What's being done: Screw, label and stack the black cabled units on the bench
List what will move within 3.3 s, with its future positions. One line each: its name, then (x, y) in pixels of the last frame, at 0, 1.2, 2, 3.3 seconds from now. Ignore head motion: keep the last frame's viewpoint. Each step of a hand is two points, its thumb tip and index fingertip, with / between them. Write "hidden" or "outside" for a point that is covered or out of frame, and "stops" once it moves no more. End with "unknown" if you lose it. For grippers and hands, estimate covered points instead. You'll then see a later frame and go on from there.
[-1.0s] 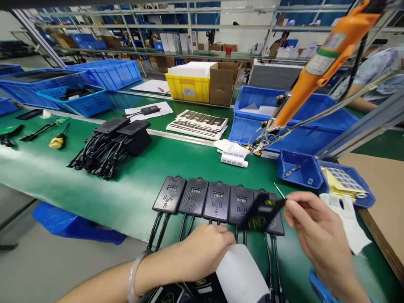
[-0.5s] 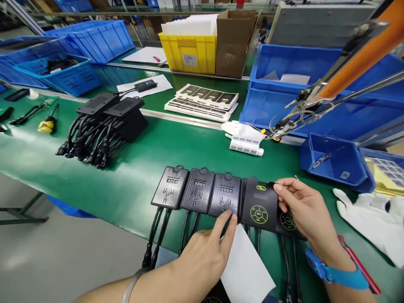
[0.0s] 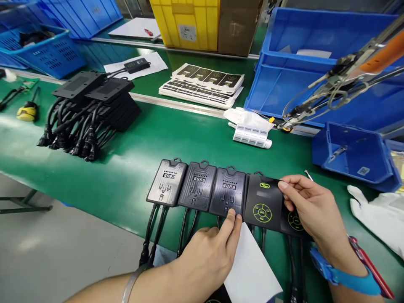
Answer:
white sticker backing sheet: (243, 271) (247, 264) (249, 264) (253, 243)
left hand: (217, 245)/(240, 218) (226, 250)/(243, 221) (225, 249)/(243, 221) (232, 230)/(238, 223)

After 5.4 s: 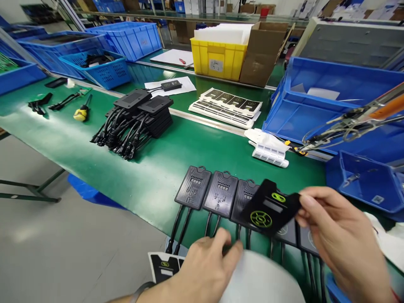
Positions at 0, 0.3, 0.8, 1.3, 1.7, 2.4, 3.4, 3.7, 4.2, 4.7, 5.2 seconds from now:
black and green faceplate sticker: (269, 210) (253, 204) (251, 207) stops
black and green faceplate sticker: hidden hidden hidden hidden hidden hidden hidden (236, 288) (230, 225) (227, 194) (223, 194)
black and green faceplate sticker: (165, 268) (160, 273) (161, 269) (160, 271) (161, 268) (161, 269) (193, 285) (208, 292) (173, 235) (144, 214) (144, 214)
white sticker backing sheet: (243, 279) (239, 270) (240, 267) (240, 266) (240, 264) (240, 264) (231, 274) (246, 230) (196, 208) (154, 181) (154, 181)
left hand: (228, 258)/(236, 242) (222, 239)/(228, 220) (223, 237)/(229, 219) (223, 240)/(232, 221) (223, 236)/(232, 220) (223, 238)/(232, 221) (237, 271)/(228, 224) (215, 259)/(216, 267) (159, 195)/(163, 205) (187, 205)/(190, 190) (185, 214)/(200, 203)
right hand: (302, 200)/(298, 200) (267, 183)/(268, 188) (264, 184)/(265, 189) (260, 185)/(263, 188) (258, 185)/(261, 187) (258, 186)/(260, 188) (249, 256)/(233, 246) (260, 266)/(240, 246) unknown

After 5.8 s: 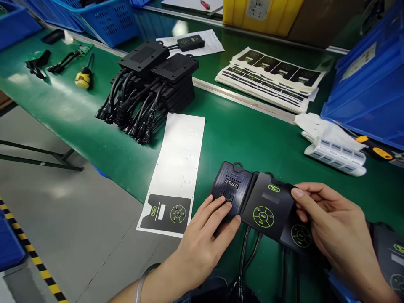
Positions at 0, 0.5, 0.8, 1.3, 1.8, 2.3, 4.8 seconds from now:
left hand: (221, 225)/(240, 218) (223, 224)/(243, 218) (223, 228)/(243, 218) (224, 227)/(243, 218) (223, 227)/(243, 217) (223, 228)/(244, 218) (201, 197)/(205, 192)
right hand: (291, 190)/(292, 189) (290, 189)/(291, 188) (287, 189)/(291, 189) (285, 188)/(286, 189) stops

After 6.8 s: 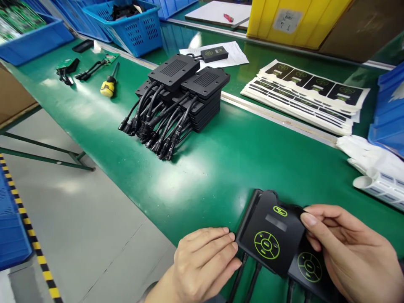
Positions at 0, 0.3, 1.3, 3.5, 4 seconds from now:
black and green faceplate sticker: (271, 235) (268, 234) (265, 231) (265, 225) (265, 225)
white work glove: hidden hidden hidden outside (343, 267)
left hand: (237, 258)/(239, 248) (236, 257)/(239, 247) (237, 252)/(240, 247) (255, 265)/(246, 224) (251, 265)/(249, 229)
right hand: (301, 219)/(301, 212) (296, 218)/(297, 212) (289, 216)/(291, 212) unknown

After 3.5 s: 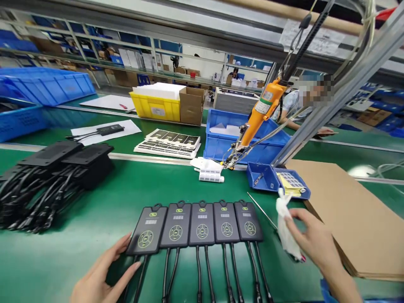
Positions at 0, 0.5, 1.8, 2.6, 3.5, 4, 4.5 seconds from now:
black cabled unit: (148, 230) (148, 230) (148, 230) (148, 230) (194, 216) (219, 209) (231, 252)
black cabled unit: (176, 225) (176, 225) (176, 225) (176, 225) (215, 214) (237, 208) (244, 244)
black cabled unit: (202, 223) (202, 223) (202, 223) (205, 227) (201, 219) (224, 204) (223, 231)
black cabled unit: (225, 221) (225, 221) (225, 221) (229, 225) (212, 216) (236, 210) (233, 224)
black cabled unit: (248, 221) (248, 221) (248, 221) (237, 220) (222, 214) (246, 215) (240, 217)
black and green faceplate sticker: (148, 230) (148, 230) (148, 230) (148, 230) (192, 218) (217, 212) hidden
white work glove: (287, 227) (198, 224) (350, 223) hidden (335, 234) stops
left hand: (136, 259)/(130, 236) (132, 262)/(128, 237) (208, 238)/(210, 204) (221, 260)/(225, 194) unknown
right hand: (281, 216)/(280, 217) (188, 282)/(180, 229) (344, 239)/(347, 229) (234, 239)/(235, 214) (191, 244)/(222, 204) (243, 235)/(245, 204) (304, 226)/(279, 207)

